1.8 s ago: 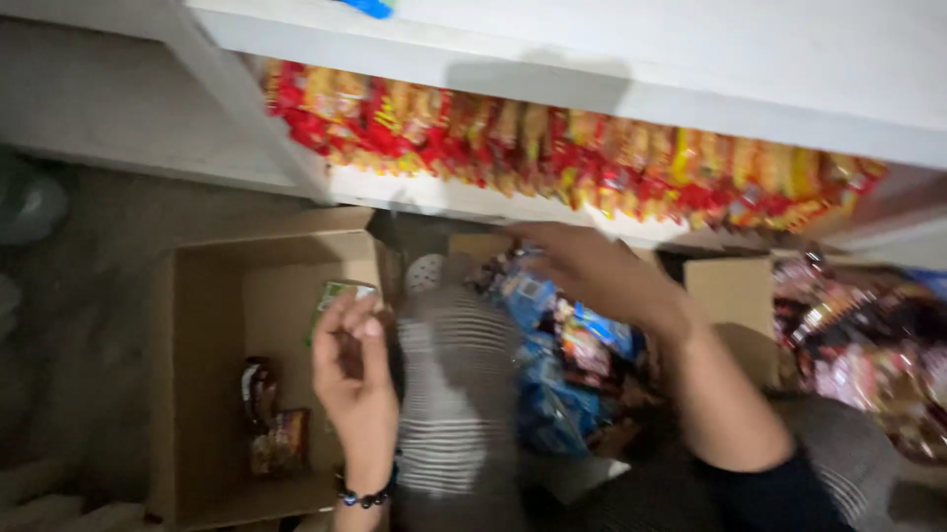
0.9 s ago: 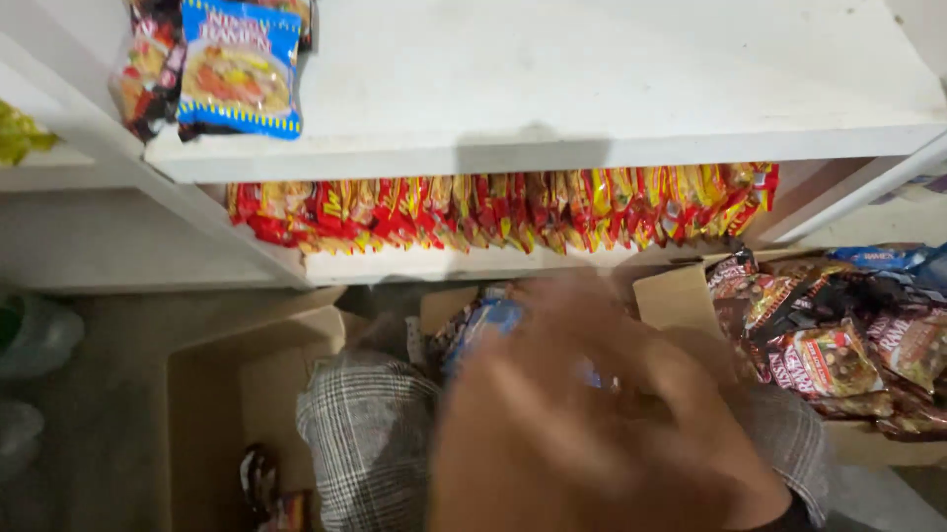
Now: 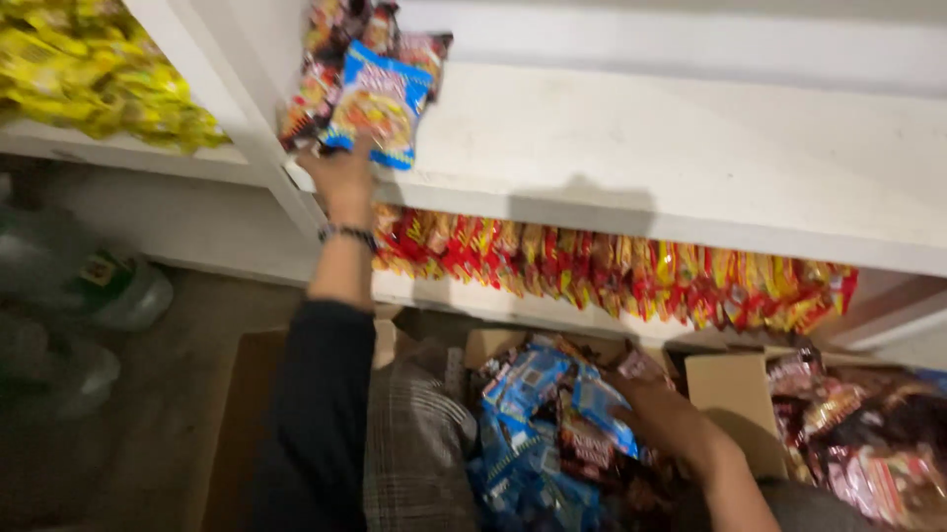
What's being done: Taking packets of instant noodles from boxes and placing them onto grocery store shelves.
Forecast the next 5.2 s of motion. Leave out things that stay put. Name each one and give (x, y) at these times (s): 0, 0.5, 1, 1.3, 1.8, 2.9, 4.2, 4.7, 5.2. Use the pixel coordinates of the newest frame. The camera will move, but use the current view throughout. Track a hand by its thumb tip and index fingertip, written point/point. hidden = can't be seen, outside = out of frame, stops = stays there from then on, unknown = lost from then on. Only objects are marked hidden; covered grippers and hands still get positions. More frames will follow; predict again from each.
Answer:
blue Nissin Ramen packet: (379, 106) (520, 275) (592, 453) (575, 442) (577, 434) stops
bunch of four black ramen packets: (377, 33) (377, 33) (377, 33) (377, 33) (377, 33) (377, 33) (368, 51) (365, 44) (383, 50)
couple of dark red ramen packets: (311, 103) (311, 103) (311, 103) (311, 103) (299, 98) (638, 464) hidden hidden hidden
left hand: (368, 138)/(316, 134) (468, 298)/(471, 281) (563, 424)/(566, 378) (430, 198)/(391, 154) (374, 144)/(297, 87) (630, 459)/(651, 399) (404, 117)/(374, 68) (418, 141)/(361, 93) (417, 144)/(367, 101)
right hand: (612, 409)/(599, 374) (639, 358)/(648, 323) (611, 451)/(603, 402) (576, 441)/(562, 380) (542, 368)/(539, 341) (660, 345)/(658, 322) (445, 89)/(442, 38) (439, 155)/(463, 85) (440, 157)/(484, 88)

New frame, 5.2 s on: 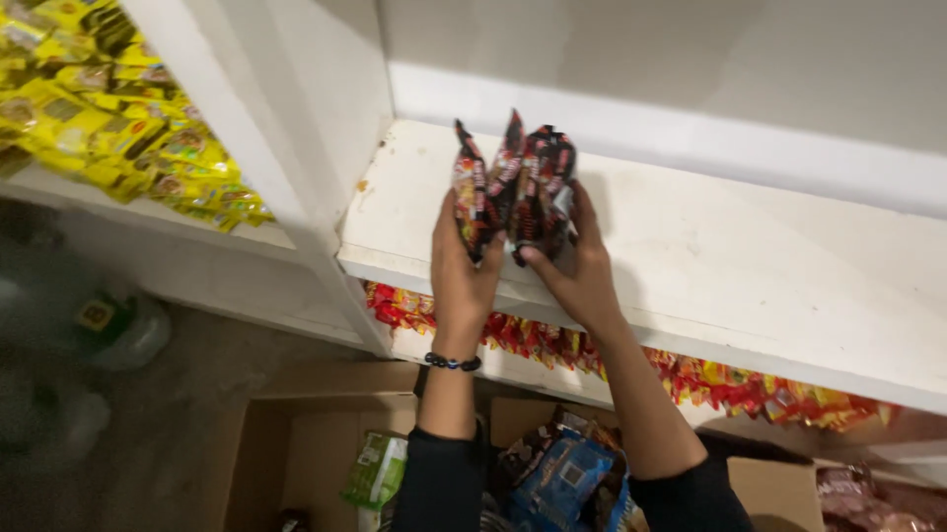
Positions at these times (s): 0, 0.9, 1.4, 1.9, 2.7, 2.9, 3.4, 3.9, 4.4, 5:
bunch of four black ramen packets: (513, 189) (560, 187) (523, 194) (508, 189) (518, 196) (519, 194) (527, 194) (519, 193) (474, 175) (432, 137)
left hand: (499, 236)/(449, 191) (485, 243)/(447, 196) (476, 242)/(436, 192) (507, 235)/(433, 180) (495, 225)/(445, 190) (498, 228)/(448, 190) (499, 230)/(448, 187) (498, 228)/(449, 187) (464, 211)/(408, 176) (415, 178)/(351, 154)
right hand: (523, 251)/(578, 182) (548, 260)/(593, 190) (568, 265)/(584, 197) (548, 258)/(573, 193) (566, 245)/(590, 194) (560, 245)/(588, 191) (573, 248)/(577, 227) (553, 247)/(587, 193) (499, 248)/(540, 173) (474, 178)/(503, 137)

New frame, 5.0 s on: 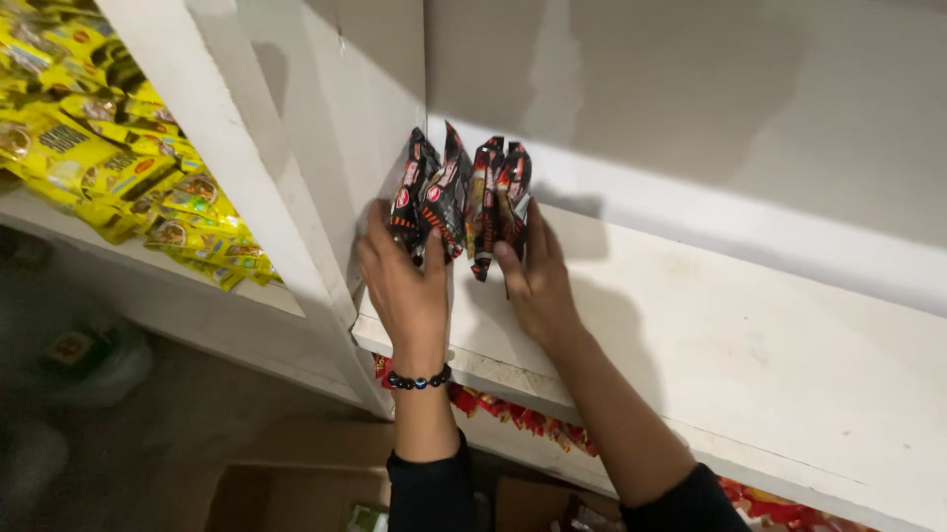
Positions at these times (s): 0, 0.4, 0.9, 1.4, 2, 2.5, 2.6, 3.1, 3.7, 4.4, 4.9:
bunch of four black ramen packets: (462, 195) (461, 198) (459, 191) (464, 184) (467, 183) (467, 179) (464, 178) (453, 165) (443, 177) stops
left hand: (436, 235)/(372, 201) (463, 240)/(394, 199) (463, 245)/(425, 228) (466, 235)/(431, 208) (479, 226)/(401, 200) (478, 233)/(419, 189) (482, 231)/(408, 188) (457, 219)/(391, 197) outside outside outside
right hand: (499, 243)/(534, 202) (487, 268)/(526, 209) (497, 257)/(517, 209) (494, 259)/(505, 208) (520, 231)/(545, 192) (513, 204)/(530, 167) (513, 203)/(533, 168) (535, 202)/(552, 168) outside outside outside

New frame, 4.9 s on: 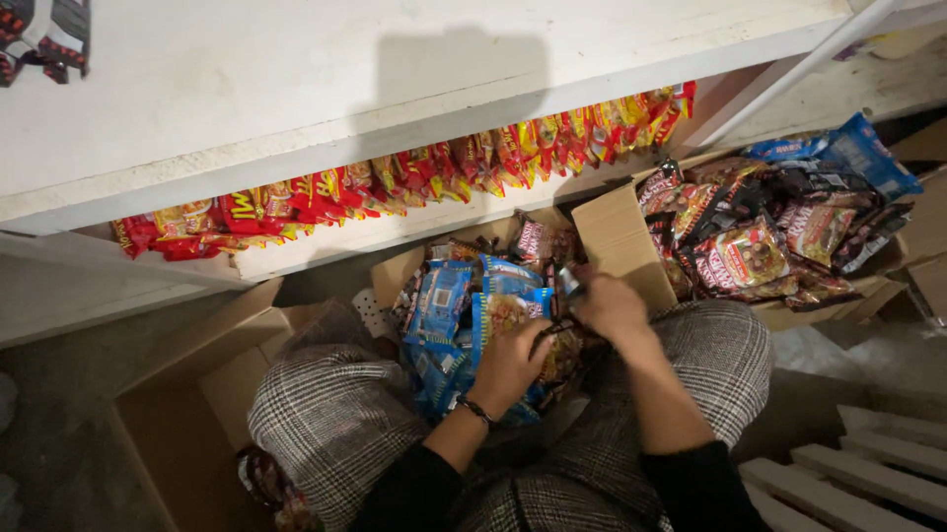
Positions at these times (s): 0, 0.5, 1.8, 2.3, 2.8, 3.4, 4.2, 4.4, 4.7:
black ramen packet: (565, 288) (541, 288) (646, 270) (465, 257) (175, 22) outside outside outside outside
black ramen packet: hidden (563, 361) (552, 330) (417, 266) (93, 46) outside outside (83, 8) (83, 8)
left hand: (552, 338)/(547, 322) (542, 322)/(537, 298) (547, 346)/(534, 346) (443, 315)/(395, 286) (120, 92)/(45, 39) (76, 22)/outside (124, 16)/outside (80, 19)/outside (406, 234)/(401, 219)
right hand: (579, 301)/(590, 276) (590, 273)/(582, 262) (654, 282)/(668, 265) (471, 327)/(484, 240) (186, 112)/(135, 6) (149, 39)/outside (174, 38)/outside (208, 46)/outside (517, 197)/(509, 181)

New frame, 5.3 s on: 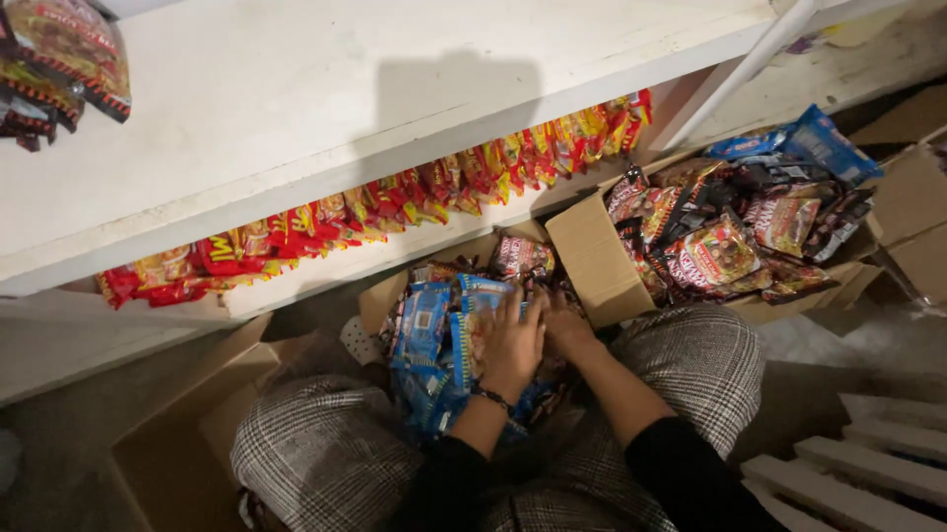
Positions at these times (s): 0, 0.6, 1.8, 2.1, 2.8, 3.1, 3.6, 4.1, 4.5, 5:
black ramen packet: hidden (548, 302) (622, 248) (476, 266) (252, 91) (170, 36) outside outside (143, 50) (143, 50)
black ramen packet: hidden hidden (495, 296) (430, 282) (179, 116) (91, 39) outside outside (84, 59) (84, 59)
left hand: (543, 325)/(539, 297) (522, 360)/(509, 320) (484, 320)/(475, 310) (439, 332)/(417, 302) (207, 147)/(144, 105) (146, 95)/(73, 59) (74, 59)/outside (111, 37)/outside (329, 190)/(308, 156) (546, 347)/(547, 339)
right hand: (536, 334)/(532, 289) (569, 304)/(562, 279) (673, 257)/(669, 248) (465, 330)/(492, 257) (264, 156)/(232, 83) (192, 95)/(168, 20) (152, 92)/outside (141, 87)/outside (380, 137)/(367, 112) (560, 338)/(560, 336)

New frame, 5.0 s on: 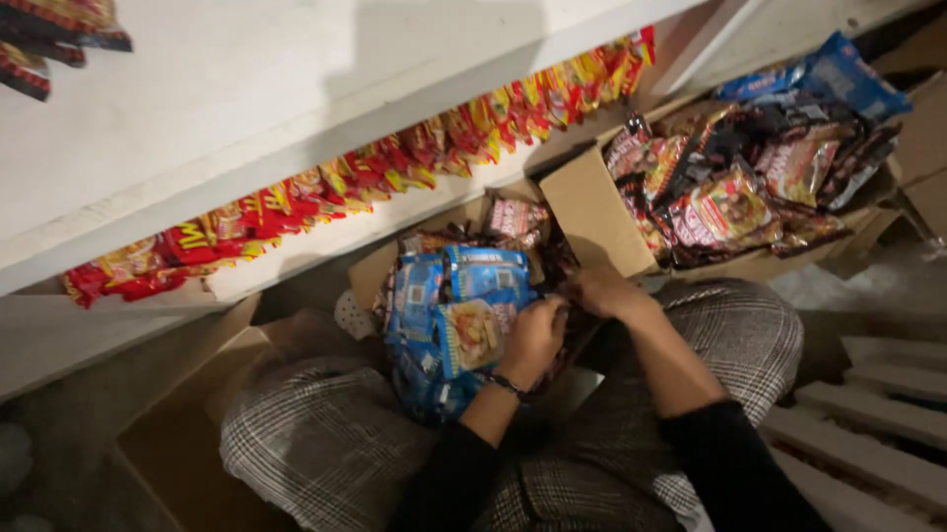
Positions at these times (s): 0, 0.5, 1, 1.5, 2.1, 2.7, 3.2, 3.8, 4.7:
dark Nissin Ramen packet: hidden hidden (656, 233) (683, 191) (565, 285) (554, 286) (553, 274) (508, 282) (501, 286)
dark Nissin Ramen packet: hidden hidden (599, 290) (561, 288) (494, 310) (483, 278) (489, 286) (440, 299) (438, 303)
left hand: (561, 311)/(562, 302) (555, 352)/(553, 354) (590, 286)/(590, 276) (553, 289)/(544, 286) (464, 285)/(447, 251) (451, 291)/(445, 269) (485, 315)/(464, 291) (471, 317)/(450, 286) (476, 319)/(451, 288)
right hand: (573, 297)/(573, 294) (575, 330)/(576, 328) (690, 248)/(691, 249) (718, 213)/(714, 211) (579, 239)/(574, 232) (541, 229)/(540, 229) (532, 245)/(533, 215) (552, 255)/(545, 228) (524, 280)/(522, 238)

